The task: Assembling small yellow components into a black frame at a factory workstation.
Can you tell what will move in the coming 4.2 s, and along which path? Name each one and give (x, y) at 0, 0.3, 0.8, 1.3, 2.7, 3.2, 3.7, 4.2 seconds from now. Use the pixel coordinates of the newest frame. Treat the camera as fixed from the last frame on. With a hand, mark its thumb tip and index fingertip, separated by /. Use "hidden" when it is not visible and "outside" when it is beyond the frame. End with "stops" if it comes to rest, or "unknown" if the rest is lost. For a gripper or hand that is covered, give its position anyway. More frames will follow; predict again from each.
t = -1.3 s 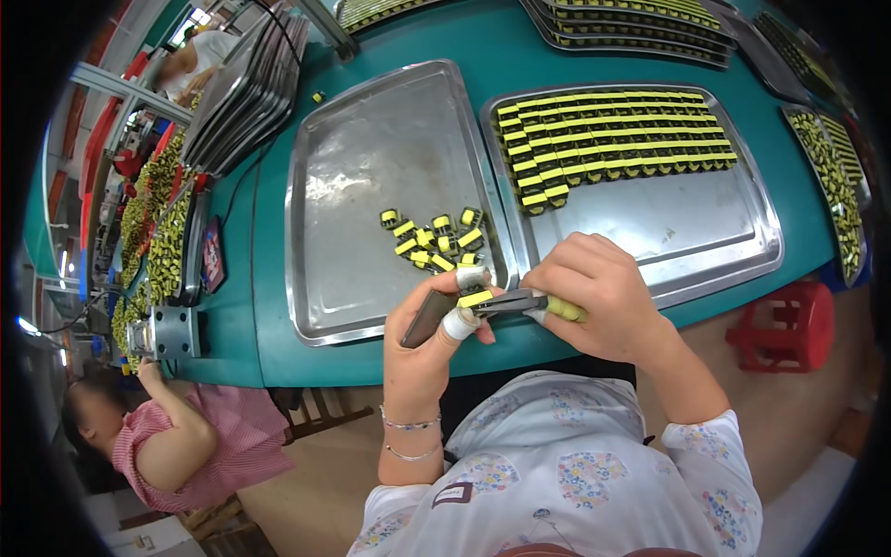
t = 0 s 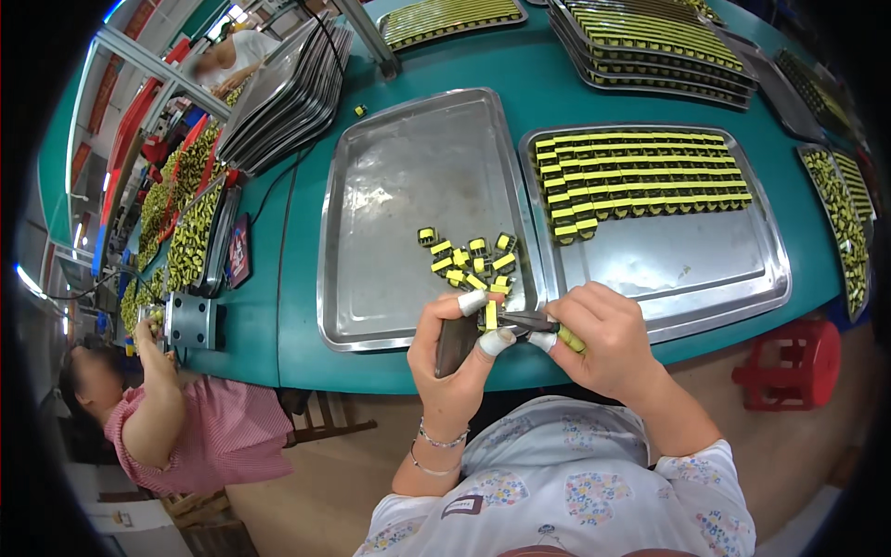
pliers with yellow-wrapped handles: (547, 327) (547, 329) (545, 330) (537, 299) (519, 354) (518, 350) (535, 345) (560, 354)
flat dark rectangular plate: (454, 345) (455, 345) (451, 350) (449, 353) (448, 350) (467, 354) (488, 355) (506, 366)
small yellow and black component: (489, 316) (489, 317) (486, 321) (493, 323) (481, 351) (484, 354) (496, 353) hidden
left hand: (508, 334)/(476, 302) (509, 335)/(477, 304) (503, 334)/(473, 304) (475, 321)/(473, 283) (371, 361)/(447, 250) (407, 384)/(448, 254) (441, 401)/(456, 259) (457, 359)/(529, 271)
right hand: (550, 342)/(551, 319) (554, 343)/(554, 320) (551, 342)/(554, 320) (511, 332)/(501, 302) (516, 364)/(484, 336) (510, 367)/(494, 342) (525, 362)/(511, 344) (540, 378)/(517, 362)

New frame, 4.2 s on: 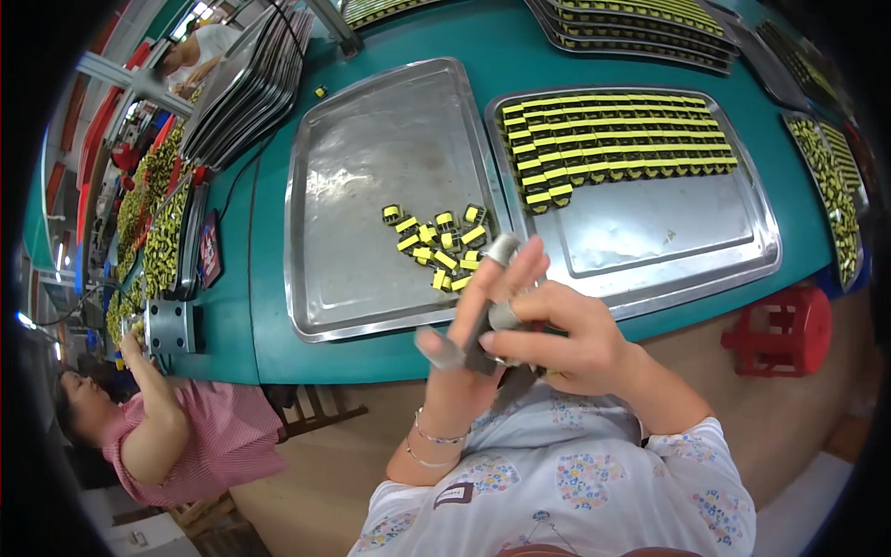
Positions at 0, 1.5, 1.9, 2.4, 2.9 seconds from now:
pliers with yellow-wrapped handles: (540, 329) (584, 184) (582, 253) (541, 291) (536, 296)
flat dark rectangular plate: (480, 345) (373, 297) (409, 306) (419, 305) (430, 310)
small yellow and black component: (441, 280) (411, 267) (443, 273) (466, 283) (481, 292)
left hand: (422, 342)/(500, 241) (409, 286)/(399, 243) (458, 291)/(432, 246) (453, 291)/(467, 256) (468, 302)/(474, 268)
right hand: (521, 356)/(493, 340) (589, 202)/(592, 176) (584, 272)/(579, 245) (557, 309)/(537, 277) (556, 305)/(539, 280)

